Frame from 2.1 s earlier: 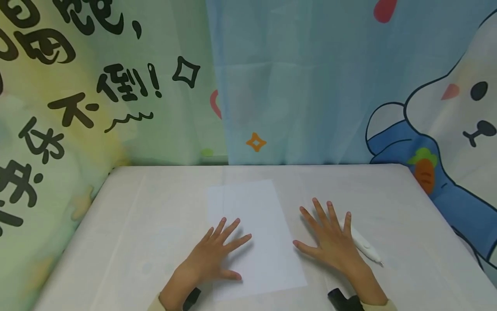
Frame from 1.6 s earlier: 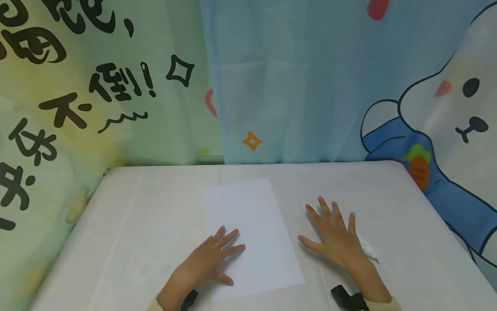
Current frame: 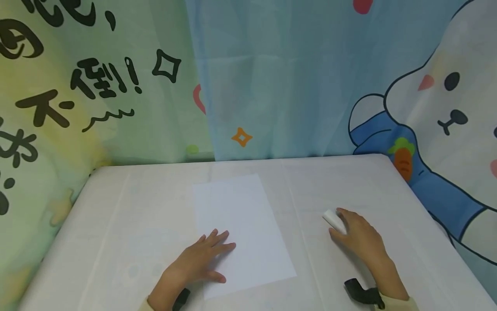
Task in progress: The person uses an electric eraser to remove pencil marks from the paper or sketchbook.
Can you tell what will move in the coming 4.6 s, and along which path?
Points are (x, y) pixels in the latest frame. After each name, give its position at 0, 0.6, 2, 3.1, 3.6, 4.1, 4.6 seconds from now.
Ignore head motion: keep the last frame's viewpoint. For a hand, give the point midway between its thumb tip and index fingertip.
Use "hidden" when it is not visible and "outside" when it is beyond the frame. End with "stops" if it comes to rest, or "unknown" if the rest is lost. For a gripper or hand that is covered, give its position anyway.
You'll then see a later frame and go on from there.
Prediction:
white electric eraser: (342, 228) (339, 228) (328, 225) (311, 215) (300, 212) (291, 204) (282, 196)
right hand: (344, 216) (344, 220) (342, 208) (333, 204) (322, 204) (313, 199) (305, 192)

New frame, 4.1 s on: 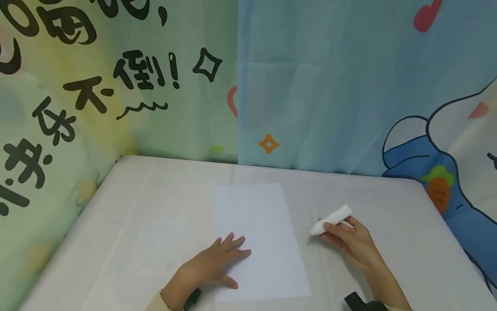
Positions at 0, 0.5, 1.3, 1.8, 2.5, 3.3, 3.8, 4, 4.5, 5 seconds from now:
white electric eraser: (331, 220) (323, 211) (298, 201) (284, 190) (266, 181) (250, 179) stops
right hand: (338, 216) (331, 208) (306, 198) (292, 188) (276, 178) (261, 175) stops

